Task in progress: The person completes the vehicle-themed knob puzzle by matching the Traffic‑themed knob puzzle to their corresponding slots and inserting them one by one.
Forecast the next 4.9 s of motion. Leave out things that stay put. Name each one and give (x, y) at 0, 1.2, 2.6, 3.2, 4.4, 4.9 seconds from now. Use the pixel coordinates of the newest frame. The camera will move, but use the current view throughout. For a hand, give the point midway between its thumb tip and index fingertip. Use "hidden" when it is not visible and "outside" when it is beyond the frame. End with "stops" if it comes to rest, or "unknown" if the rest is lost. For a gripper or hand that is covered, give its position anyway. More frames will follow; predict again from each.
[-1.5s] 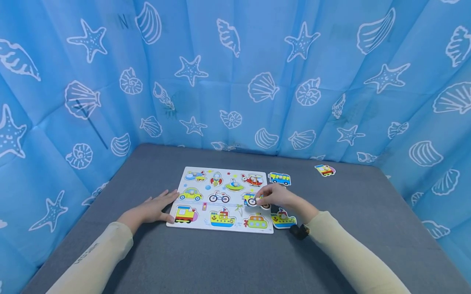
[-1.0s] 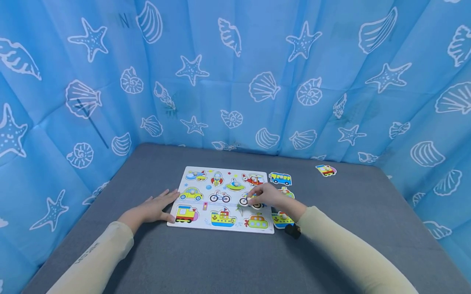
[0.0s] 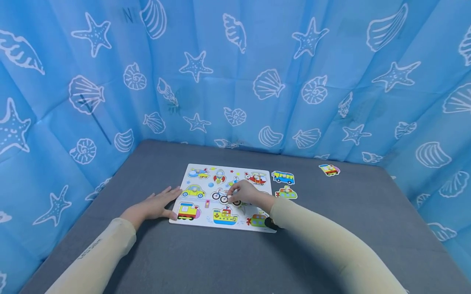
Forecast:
blue bus puzzle piece: (283, 178) (283, 178) (283, 178) (283, 178) (283, 181) (274, 189)
right hand: (232, 199) (228, 191) (301, 185) (291, 174) (287, 180) (278, 188)

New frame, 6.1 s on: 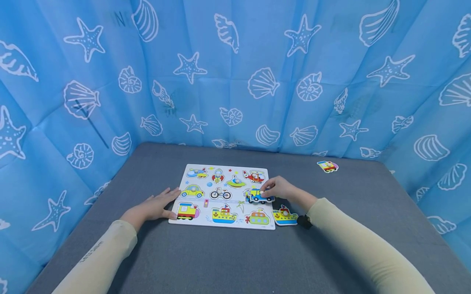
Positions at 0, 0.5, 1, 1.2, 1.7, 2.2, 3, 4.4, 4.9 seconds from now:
red and yellow train puzzle piece: (327, 167) (327, 167) (327, 167) (327, 167) (327, 167) (327, 167) (325, 170) hidden (312, 182)
right hand: (265, 194) (260, 195) (259, 195) (266, 188) (309, 171) (334, 164) (332, 170) unknown

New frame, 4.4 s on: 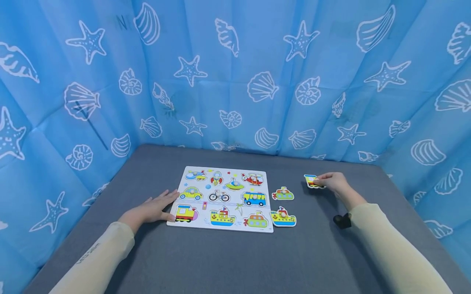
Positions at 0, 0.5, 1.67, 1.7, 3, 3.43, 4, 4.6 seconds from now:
red and yellow train puzzle piece: hidden (310, 185) (287, 191) (287, 191) (256, 199) (243, 202) (225, 205) (212, 209)

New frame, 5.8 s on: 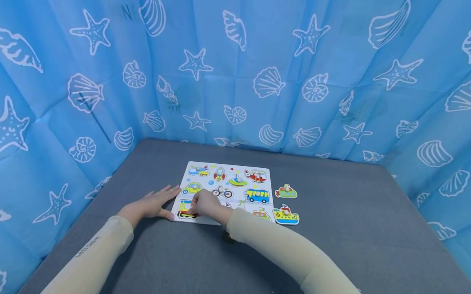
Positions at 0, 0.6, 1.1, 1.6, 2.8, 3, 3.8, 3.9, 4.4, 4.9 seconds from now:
yellow and blue ship puzzle piece: (286, 216) (286, 216) (286, 216) (286, 216) (286, 216) (291, 217) (289, 216) (287, 215) (275, 215) (259, 215)
right hand: (195, 212) (193, 209) (218, 207) (249, 203) (288, 209) (289, 211) (288, 214) (287, 214) (276, 212) (262, 212)

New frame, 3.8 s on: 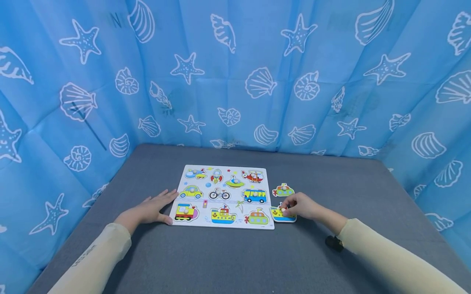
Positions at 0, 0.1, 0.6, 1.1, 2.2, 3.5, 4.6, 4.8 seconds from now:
yellow and blue ship puzzle piece: (283, 214) (282, 214) (270, 214) (255, 215) (228, 217) (222, 216) stops
right hand: (285, 213) (284, 213) (273, 211) (259, 212) (232, 218) (268, 191) (288, 190) (287, 192)

